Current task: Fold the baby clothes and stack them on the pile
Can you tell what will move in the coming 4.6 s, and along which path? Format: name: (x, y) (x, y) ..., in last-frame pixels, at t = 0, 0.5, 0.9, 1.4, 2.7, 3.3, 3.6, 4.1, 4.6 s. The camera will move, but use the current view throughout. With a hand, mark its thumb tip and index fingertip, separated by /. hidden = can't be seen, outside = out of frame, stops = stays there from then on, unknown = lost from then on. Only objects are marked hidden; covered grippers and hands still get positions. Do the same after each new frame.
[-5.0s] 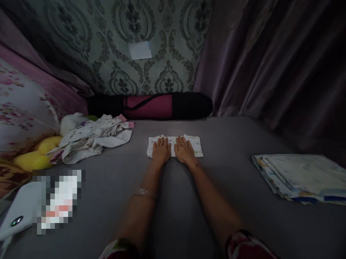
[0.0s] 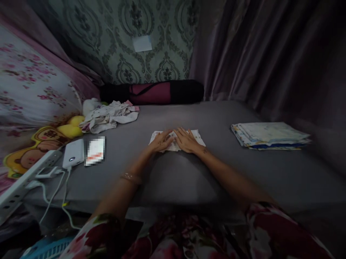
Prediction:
left hand: (173, 140)/(172, 132) (172, 140)/(173, 133) (172, 139)/(173, 133) (172, 139)/(172, 134) (173, 139)/(173, 133) (175, 137)/(173, 131) (174, 138)/(172, 133) (165, 138)/(162, 132) (173, 139)/(171, 132)

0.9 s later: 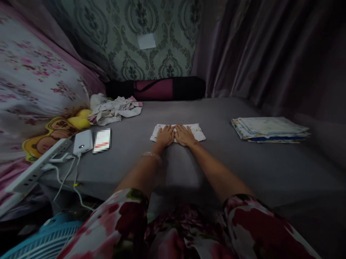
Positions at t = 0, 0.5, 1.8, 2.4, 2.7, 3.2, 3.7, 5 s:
left hand: (174, 133)/(175, 128) (174, 133)/(174, 128) (175, 132)/(174, 127) (176, 130)/(175, 126) (176, 132)/(174, 127) (167, 131)/(165, 126) (175, 132)/(173, 126) unknown

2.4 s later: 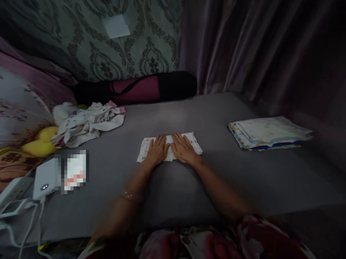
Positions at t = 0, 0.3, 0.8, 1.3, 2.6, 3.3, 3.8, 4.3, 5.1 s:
folded white patterned baby garment: (169, 147) (169, 147) (169, 147) (169, 147) (165, 150) (204, 134) (267, 124) (279, 125) (267, 130)
left hand: (167, 144)/(165, 137) (167, 146)/(164, 138) (157, 146)/(154, 138) (166, 148)/(163, 138) unknown
right hand: (172, 144)/(173, 136) (176, 144)/(179, 135) (183, 144)/(185, 134) (177, 146)/(177, 136) (189, 145)/(191, 145) (233, 132)/(238, 128) (303, 119)/(304, 113) (323, 118)/(316, 111) (309, 126)/(304, 123)

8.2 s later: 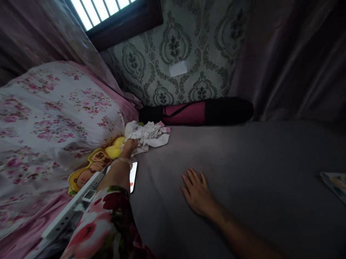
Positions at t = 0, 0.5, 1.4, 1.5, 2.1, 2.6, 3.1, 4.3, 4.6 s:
white baby shirt with hippo print: (139, 137) (154, 142) (206, 156) (209, 155) (220, 157) (218, 184) (218, 192) (218, 187) (216, 185)
right hand: (183, 188)/(182, 175) (183, 187)/(182, 175) (215, 155)/(217, 143) (225, 153)/(219, 147) (248, 145)/(243, 144) (263, 162)/(258, 163) (239, 169)/(233, 165) (241, 159)/(238, 159) (242, 162)/(238, 162)

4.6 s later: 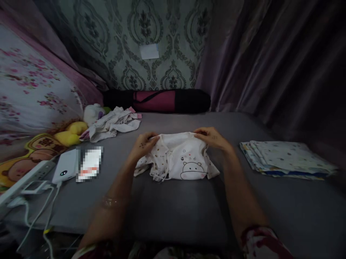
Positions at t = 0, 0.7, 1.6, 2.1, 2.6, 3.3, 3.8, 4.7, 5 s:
white baby shirt with hippo print: (178, 157) (182, 129) (182, 134) (185, 130) (177, 162) (177, 179) (178, 161) (175, 148) (178, 145)
left hand: (159, 137)/(158, 139) (152, 101)/(152, 103) (156, 107)/(157, 108) (152, 111)/(154, 113) (124, 132)/(126, 127) (160, 145)/(158, 150) (163, 134)/(161, 137) (164, 127)/(160, 127) (179, 131)/(180, 128)
right hand: (195, 135)/(193, 136) (213, 100)/(207, 101) (213, 101)/(207, 103) (212, 100)/(206, 99) (237, 132)/(224, 129) (193, 148)/(193, 149) (191, 137)/(191, 138) (185, 126)/(186, 125) (205, 136)/(205, 133)

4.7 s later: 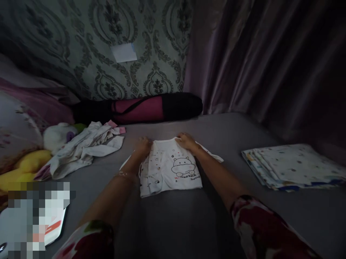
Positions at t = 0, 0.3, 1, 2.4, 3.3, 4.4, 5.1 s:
left hand: (152, 142)/(148, 142) (171, 145)/(172, 141) (185, 154)/(181, 146) (183, 156)/(181, 147) (126, 170)/(125, 172) (112, 166)/(114, 158) (113, 161)/(105, 161)
right hand: (177, 138)/(179, 136) (202, 148)/(202, 144) (226, 151)/(219, 146) (195, 151)/(194, 144) unknown

